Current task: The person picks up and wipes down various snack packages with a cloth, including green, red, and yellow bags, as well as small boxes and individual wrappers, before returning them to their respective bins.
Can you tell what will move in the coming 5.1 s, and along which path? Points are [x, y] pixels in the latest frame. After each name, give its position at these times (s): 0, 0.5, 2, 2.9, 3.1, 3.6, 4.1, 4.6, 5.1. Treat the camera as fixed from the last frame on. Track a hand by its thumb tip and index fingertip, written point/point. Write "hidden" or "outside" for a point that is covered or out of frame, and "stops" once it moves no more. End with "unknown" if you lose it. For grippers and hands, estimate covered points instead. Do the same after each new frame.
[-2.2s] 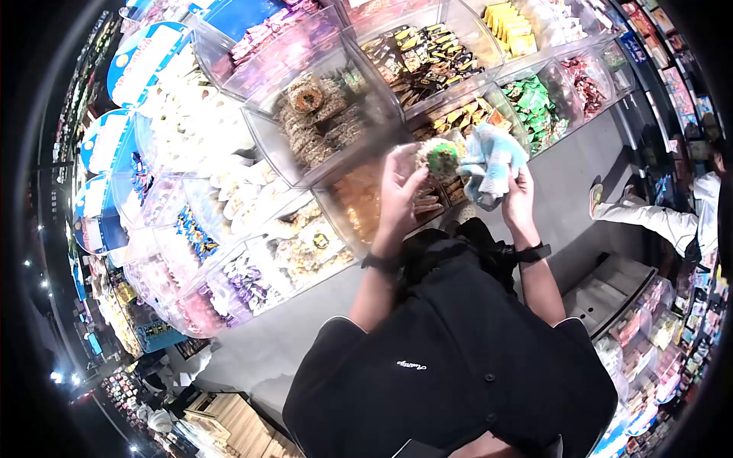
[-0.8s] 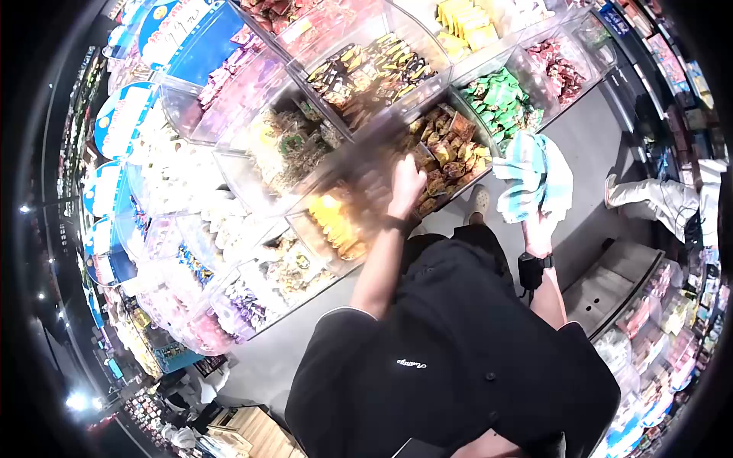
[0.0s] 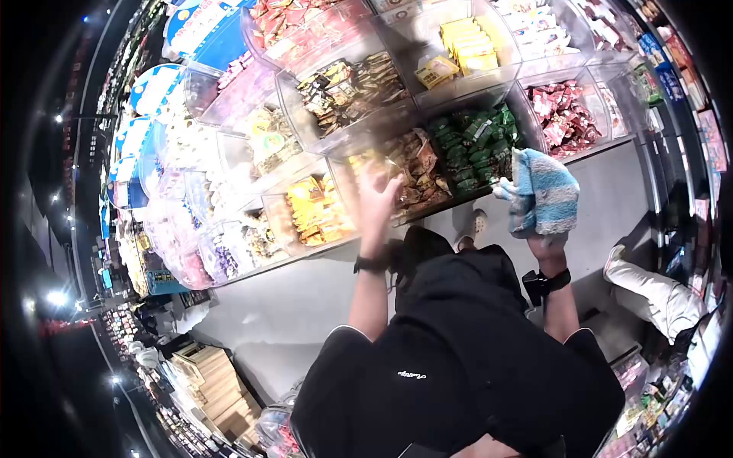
blue and white striped cloth: [539, 195] [496, 170] [530, 180] [374, 177] [379, 166] [392, 168] [519, 200] [567, 192] [612, 170]
small yellow snack packet: [376, 169] [477, 180] [398, 175] hidden hidden hidden hidden hidden hidden
small yellow and brown snack packet: hidden hidden [377, 195] [363, 174] [369, 168] [378, 165] [375, 168] hidden hidden
left hand: [400, 179]/[385, 162] [486, 197]/[476, 167] [393, 203]/[376, 194] [359, 175]/[382, 154] [359, 167]/[380, 147] [375, 165]/[397, 156] [388, 187]/[381, 177] [445, 158]/[438, 145] [498, 166]/[487, 151]
right hand: [554, 210]/[533, 180] [495, 195]/[494, 169] [562, 199]/[549, 190] [390, 191]/[379, 175] [393, 184]/[386, 160] [415, 183]/[404, 160] [518, 218]/[525, 203] [570, 203]/[573, 186] [631, 175]/[611, 157]

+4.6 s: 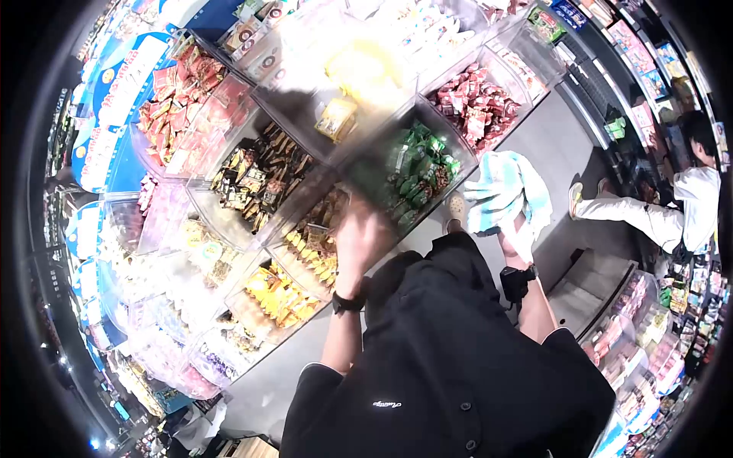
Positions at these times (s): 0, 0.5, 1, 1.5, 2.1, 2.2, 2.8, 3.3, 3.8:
blue and white striped cloth: [507, 195] [546, 148] [551, 136] [558, 130] [540, 133] [548, 133] [560, 151] [548, 127] [521, 138]
green snack packet: hidden hidden [408, 179] [464, 141] [540, 131] [542, 134] [549, 146] [519, 146] [475, 128]
left hand: [374, 216]/[363, 204] [430, 190]/[413, 179] [412, 191]/[406, 191] [463, 161]/[461, 165] [547, 147]/[536, 115] [544, 152]/[537, 117] [554, 148]/[539, 128] [529, 154]/[508, 129] [484, 148]/[457, 123]
right hand: [514, 205]/[511, 184] [567, 145]/[541, 135] [575, 131]/[548, 125] [578, 123]/[548, 121] [553, 156]/[533, 139] [559, 157]/[543, 136] [561, 178]/[569, 159] [555, 137]/[537, 127] [532, 142]/[507, 130]

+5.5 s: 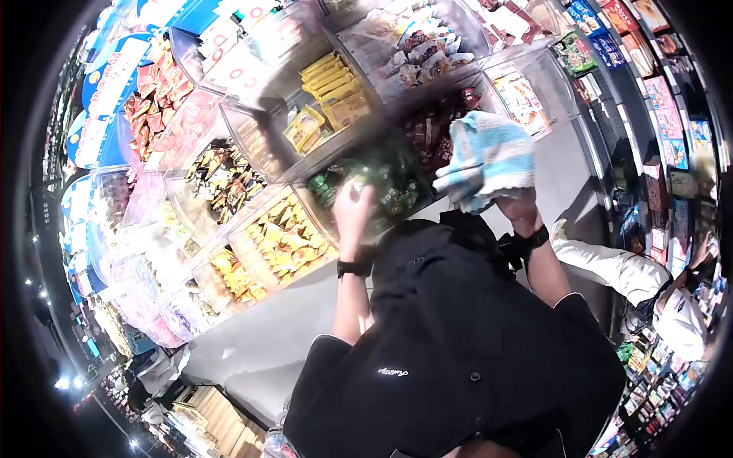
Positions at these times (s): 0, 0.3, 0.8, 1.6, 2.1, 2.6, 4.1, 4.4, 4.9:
blue and white striped cloth: [487, 160] [545, 146] [567, 132] [567, 124] [567, 127] [570, 122] [538, 118] [561, 135] [557, 151]
dark red snack packet: hidden hidden [439, 133] [556, 150] [565, 140] [565, 140] [505, 131] [446, 134] [430, 124]
left hand: [370, 188]/[361, 180] [380, 190]/[358, 175] [462, 153]/[448, 133] [560, 149]/[523, 122] [573, 153]/[563, 130] [569, 140]/[537, 116] [517, 134]/[504, 124] [458, 132]/[445, 130] [449, 141]/[437, 124]
right hand: [493, 181]/[495, 155] [564, 159]/[546, 144] [593, 142]/[569, 126] [593, 136]/[569, 128] [580, 136]/[559, 123] [579, 131]/[564, 110] [556, 122]/[550, 105] [565, 157]/[568, 138] [561, 177]/[561, 160]

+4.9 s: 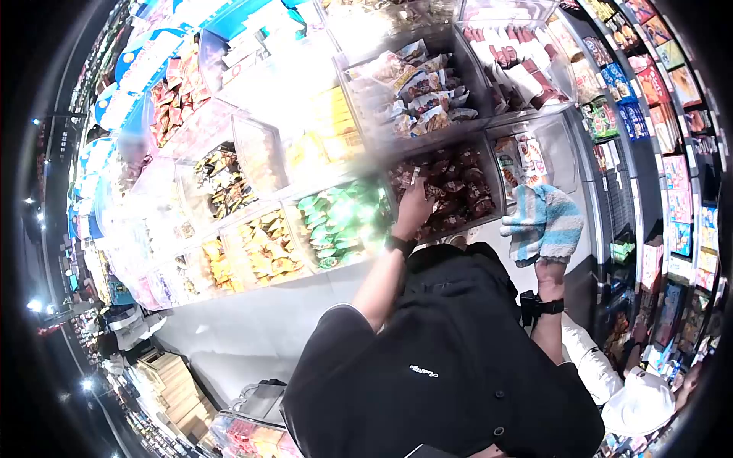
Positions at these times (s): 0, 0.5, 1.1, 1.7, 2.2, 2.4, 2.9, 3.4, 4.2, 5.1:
blue and white striped cloth: [543, 223] [546, 225] [551, 232] [557, 206] [527, 185] [532, 193] [533, 195] [527, 197] [491, 194] [609, 185]
white packet with brown snack picture: [429, 118] [429, 118] [433, 110] [473, 153] [501, 195] [503, 199] [502, 211] [485, 205] [469, 211] hidden
left hand: [431, 196]/[424, 177] [429, 123]/[426, 115] [427, 114]/[427, 113] [450, 146]/[460, 142] [509, 210]/[492, 174] [506, 215]/[488, 172] [511, 241]/[500, 187] [476, 211]/[478, 177] [467, 205]/[470, 190] [498, 183]/[479, 169]
right hand: [540, 250]/[545, 234] [541, 250]/[549, 233] [541, 259]/[550, 245] [567, 228]/[563, 205] [526, 199]/[532, 178] [534, 207]/[539, 189] [540, 206]/[540, 187] [516, 219]/[526, 189] [505, 205]/[502, 182] [616, 197]/[611, 184]

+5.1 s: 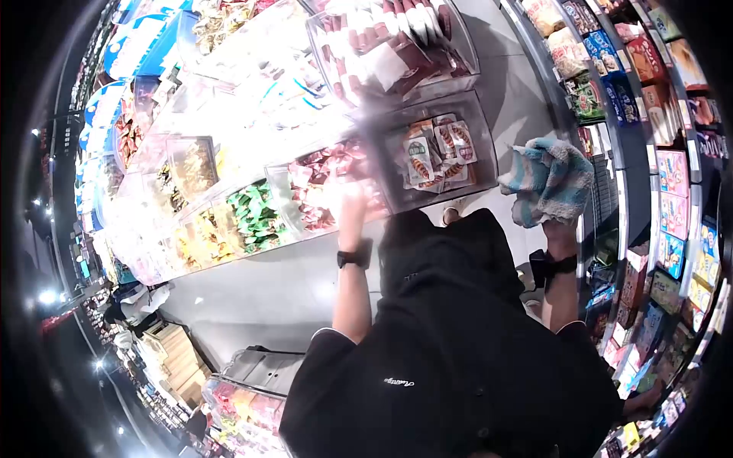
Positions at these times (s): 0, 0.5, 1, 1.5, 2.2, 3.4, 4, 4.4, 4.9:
blue and white striped cloth: [546, 181] [567, 190] [562, 174] [476, 146] [522, 161] [563, 190] [569, 189] [566, 170] [494, 170]
white and green snack packet: [419, 158] [420, 142] [420, 137] [454, 140] [493, 148] [438, 149] [433, 177] stops
maroon and cream snack packet: [387, 66] [387, 66] [387, 66] [387, 66] [387, 66] [387, 66] [387, 58] [445, 125] [447, 155]
left hand: [363, 183]/[343, 170] [431, 156]/[413, 142] [425, 141]/[426, 134] [445, 152]/[468, 132] [488, 147]/[466, 124] [416, 140]/[413, 128] [415, 65]/[395, 38] [432, 119]/[456, 101] [472, 173]/[472, 147]
right hand: [553, 199]/[554, 179] [561, 216]/[569, 199] [559, 197]/[570, 174] [488, 159]/[488, 142] [526, 170]/[523, 143] [579, 189]/[578, 176] [580, 193]/[584, 178] [577, 185]/[576, 167] [504, 182]/[504, 158]

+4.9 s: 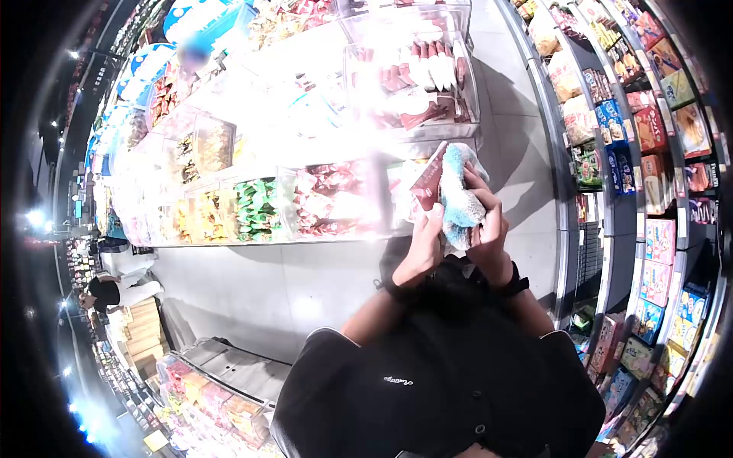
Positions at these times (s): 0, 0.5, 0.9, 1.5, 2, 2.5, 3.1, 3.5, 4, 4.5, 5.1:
blue and white striped cloth: [460, 197] [465, 201] [481, 184] [473, 187] [480, 183] [450, 175] [484, 186] [510, 196] [491, 186] [423, 204] [367, 220]
maroon and cream snack packet: [429, 183] [437, 198] [455, 212] [440, 200] [425, 188] [431, 182] [392, 96] [409, 98] [415, 101] [415, 101] hidden
left hand: [445, 199]/[452, 180] [455, 221]/[447, 169] [483, 234]/[471, 180] [451, 201]/[450, 171] [415, 183]/[416, 170] [416, 181]/[433, 164] [408, 103]/[370, 91] [410, 103]/[390, 88] [350, 175]/[340, 165] [270, 227]/[263, 222] [270, 226]/[270, 221]
right hand: [468, 208]/[471, 188] [476, 215]/[476, 199] [486, 194]/[494, 175] [473, 197]/[486, 177] [484, 189]/[489, 166] [462, 189]/[460, 165] [498, 192]/[500, 179] [525, 200]/[525, 189] [511, 194]/[513, 178] [433, 226]/[437, 210] [368, 247]/[384, 231]

